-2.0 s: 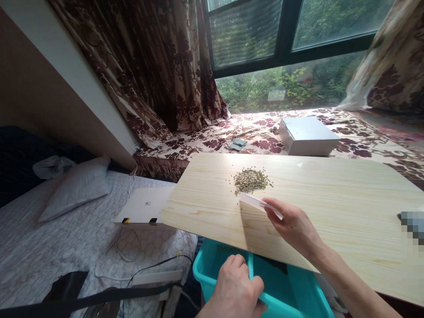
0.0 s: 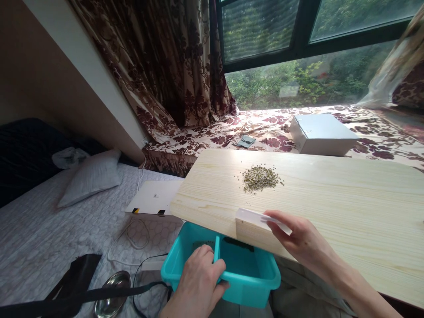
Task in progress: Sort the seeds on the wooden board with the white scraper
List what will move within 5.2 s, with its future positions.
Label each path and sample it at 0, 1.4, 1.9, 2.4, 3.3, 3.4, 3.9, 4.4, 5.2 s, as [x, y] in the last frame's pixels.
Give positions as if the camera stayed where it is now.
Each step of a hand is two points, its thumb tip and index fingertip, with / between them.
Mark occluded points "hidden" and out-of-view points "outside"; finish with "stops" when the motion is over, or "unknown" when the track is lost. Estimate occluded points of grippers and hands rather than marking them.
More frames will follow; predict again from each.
white plastic scraper: [263, 220] [274, 213] [285, 198] [300, 213] [302, 225] [303, 225] [291, 230] [279, 231] [256, 211]
teal two-compartment bin: [220, 263] [263, 279] [235, 269] [237, 271] [243, 274] [243, 273] [241, 273] [235, 270] [218, 263]
left hand: [222, 284]/[220, 277] [267, 311]/[257, 291] [237, 295]/[231, 278] [237, 296]/[233, 283] [245, 299]/[238, 287] [245, 297]/[238, 288] [244, 299]/[237, 287] [238, 296]/[232, 285] [220, 282]/[217, 275]
right hand: [272, 216]/[261, 214] [286, 214]/[273, 211] [295, 197]/[284, 195] [315, 217]/[304, 213] [313, 226]/[299, 221] [312, 227]/[299, 222] [301, 232]/[288, 225] [290, 233]/[277, 230] [263, 211]/[253, 207]

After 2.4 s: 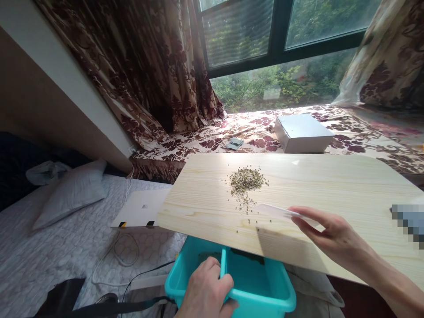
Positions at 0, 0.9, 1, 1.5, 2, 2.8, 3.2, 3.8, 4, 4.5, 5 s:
white plastic scraper: [282, 213] [284, 224] [285, 224] [275, 230] [262, 233] [241, 214] [240, 243] [273, 215] [276, 214] [272, 215] [265, 214]
teal two-compartment bin: [228, 277] [233, 280] [233, 280] [231, 280] [224, 277] [208, 272] [207, 272] [223, 276] stops
left hand: [228, 304]/[223, 291] [235, 307]/[228, 295] [235, 305]/[228, 296] [234, 307]/[227, 295] [228, 305]/[222, 293] [210, 292]/[206, 286] [210, 294]/[207, 286] [226, 301]/[221, 292] [227, 302]/[221, 292] [227, 300]/[221, 290] [225, 298]/[221, 290]
right hand: [294, 216]/[285, 212] [293, 225]/[282, 221] [293, 225]/[282, 222] [283, 231]/[271, 226] [272, 234]/[261, 232] [248, 214]/[238, 211] [250, 238]/[240, 241] [282, 217]/[272, 212] [284, 216]/[275, 210] [278, 217]/[268, 212] [274, 216]/[263, 212]

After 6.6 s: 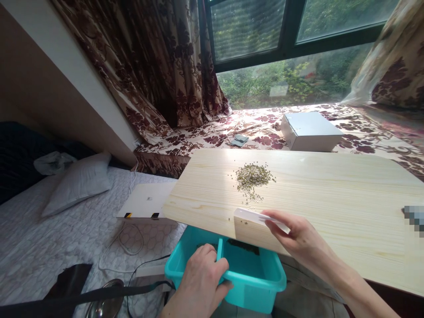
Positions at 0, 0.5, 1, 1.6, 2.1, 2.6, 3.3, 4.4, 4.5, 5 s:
white plastic scraper: [261, 219] [241, 227] [222, 222] [288, 207] [272, 215] [286, 210] [273, 199] [270, 200] [258, 191] [247, 195]
teal two-compartment bin: [223, 265] [212, 260] [198, 259] [264, 279] [269, 279] [255, 274] [230, 268] [227, 265] [225, 264] [217, 261]
left hand: [227, 284]/[223, 278] [216, 276]/[213, 272] [202, 277]/[200, 273] [257, 290]/[254, 296] [260, 286]/[260, 298] [247, 291]/[243, 288] [230, 300]/[222, 279] [225, 292]/[220, 277] [224, 290]/[218, 276] [219, 283]/[213, 273]
right hand: [271, 219]/[259, 216] [251, 226]/[239, 227] [230, 218]/[221, 220] [297, 209]/[285, 204] [283, 216]/[270, 212] [294, 213]/[282, 206] [283, 201]/[272, 195] [276, 201]/[266, 197] [266, 193]/[256, 190] [255, 195]/[245, 194]

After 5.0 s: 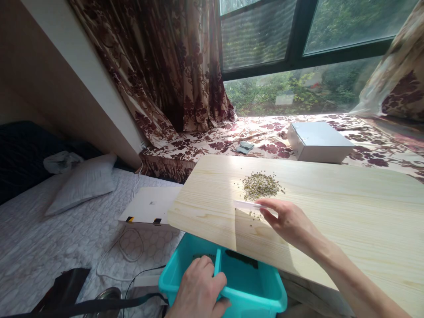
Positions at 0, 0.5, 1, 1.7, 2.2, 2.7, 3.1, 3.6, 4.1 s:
white plastic scraper: [255, 207] [272, 212] [232, 207] [231, 217] [271, 214] [276, 218] [280, 223] [274, 222] [271, 218]
teal two-compartment bin: [221, 276] [219, 275] [216, 275] [202, 274] [217, 282] stops
left hand: [223, 303]/[217, 291] [222, 302]/[216, 291] [218, 301]/[213, 290] [204, 298]/[200, 294] [217, 307]/[211, 301] [220, 312]/[214, 302] [219, 310]/[214, 302] [221, 307]/[215, 302] [222, 308]/[215, 300]
right hand: [264, 207]/[253, 205] [284, 214]/[272, 210] [244, 203]/[234, 206] [241, 212]/[232, 217] [283, 216]/[271, 210] [287, 221]/[275, 216] [291, 224]/[279, 218] [286, 225]/[273, 220] [283, 221]/[272, 217]

